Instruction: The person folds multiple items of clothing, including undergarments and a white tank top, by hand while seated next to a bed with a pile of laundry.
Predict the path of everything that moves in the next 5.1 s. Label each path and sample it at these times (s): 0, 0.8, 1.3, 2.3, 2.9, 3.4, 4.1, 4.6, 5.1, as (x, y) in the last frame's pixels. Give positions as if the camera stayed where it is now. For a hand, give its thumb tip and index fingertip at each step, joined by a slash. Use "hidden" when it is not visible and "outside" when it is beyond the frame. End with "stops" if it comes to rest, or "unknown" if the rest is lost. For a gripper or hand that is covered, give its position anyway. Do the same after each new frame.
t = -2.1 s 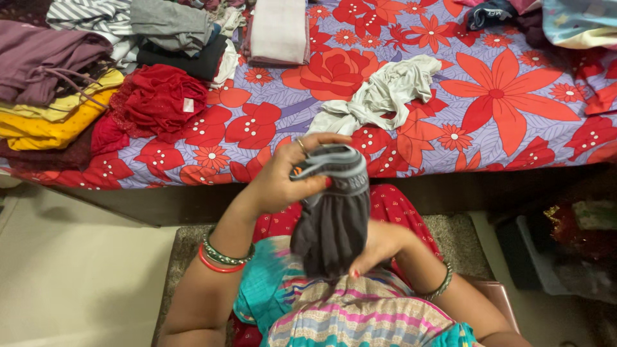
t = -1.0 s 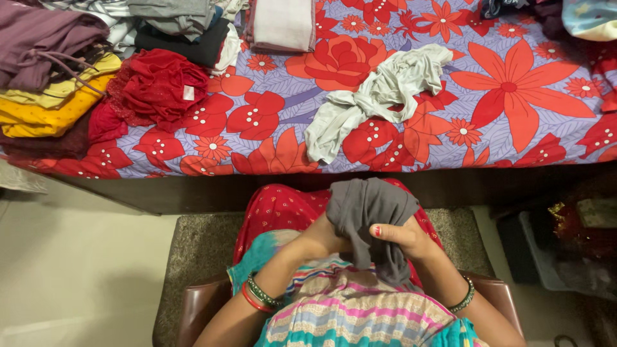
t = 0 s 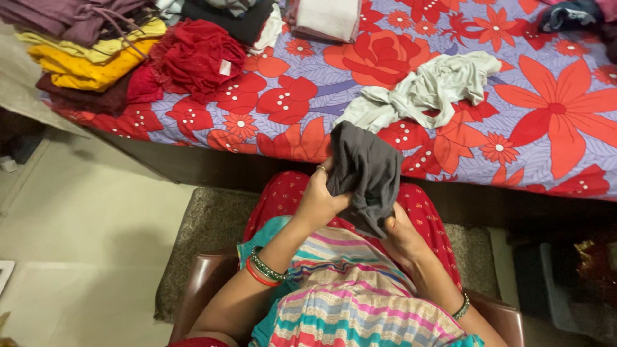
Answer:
dark grey underwear: (366, 175) (373, 179) (351, 177) (350, 159) (396, 112) (407, 95) (366, 67) outside outside
left hand: (359, 192)/(352, 158) (356, 194)/(353, 169) (332, 175)/(331, 161) (323, 164)/(325, 154) (302, 108)/(298, 95) (300, 86)/(286, 72) (288, 65)/(273, 47) (287, 54)/(273, 40) (286, 50)/(276, 39)
right hand: (392, 222)/(365, 195) (365, 217)/(372, 199) (383, 215)/(369, 187) (361, 187)/(368, 163) (408, 138)/(413, 111) (414, 123)/(431, 93) (374, 88)/(387, 58) outside outside

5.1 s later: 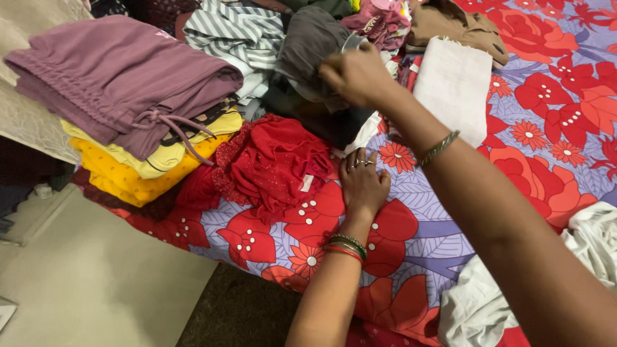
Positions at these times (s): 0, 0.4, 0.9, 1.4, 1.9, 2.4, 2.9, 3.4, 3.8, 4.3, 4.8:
dark grey underwear: (313, 50) (299, 61) (299, 69) (321, 72) stops
white tank top: (492, 299) (492, 299) (492, 299) (492, 299) (492, 299) (492, 299) (614, 335) outside outside outside outside
left hand: (383, 171)/(372, 153) (385, 170)/(373, 152) (384, 172)/(373, 152) (384, 169)/(375, 154) (383, 174)/(376, 158) (416, 223)/(395, 188) outside outside outside outside outside
right hand: (322, 73)/(326, 62) (294, 76)/(310, 35) (292, 90)/(308, 49) (320, 103)/(338, 39) (604, 317)/outside outside outside unknown

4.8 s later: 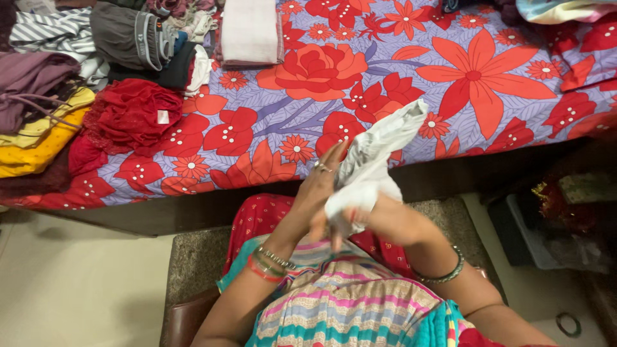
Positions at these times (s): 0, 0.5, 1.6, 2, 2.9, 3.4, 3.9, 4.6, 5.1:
white tank top: (371, 164) (396, 205) (399, 183) (350, 197) (317, 171) (326, 136) (352, 140) (354, 99) (344, 210)
left hand: (346, 182)/(343, 146) (329, 190)/(338, 185) (442, 286)/(454, 287) (303, 173)/(313, 177) (201, 143)/(271, 81) (283, 176)/(266, 129) (336, 156)/(340, 149) (134, 90)/(103, 69) (104, 189)/(84, 167)
right hand: (358, 212)/(327, 224) (519, 209)/(477, 213) (346, 146)/(335, 129) (319, 213)/(294, 187) (324, 175)/(318, 151) (473, 15)/(435, 41) (321, 68)/(276, 38) outside outside

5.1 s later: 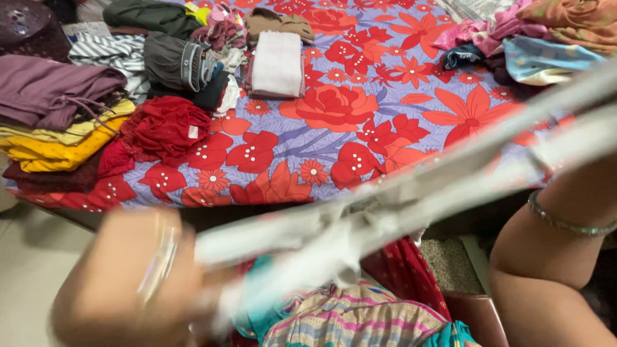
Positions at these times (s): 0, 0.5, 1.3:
white tank top: (371, 212) (342, 181) (321, 168)
left hand: (194, 162)/(178, 143) (265, 168)/(287, 169) (242, 180)/(255, 177)
right hand: outside/(515, 3) (391, 111)/(385, 128) (375, 171)/(383, 171)

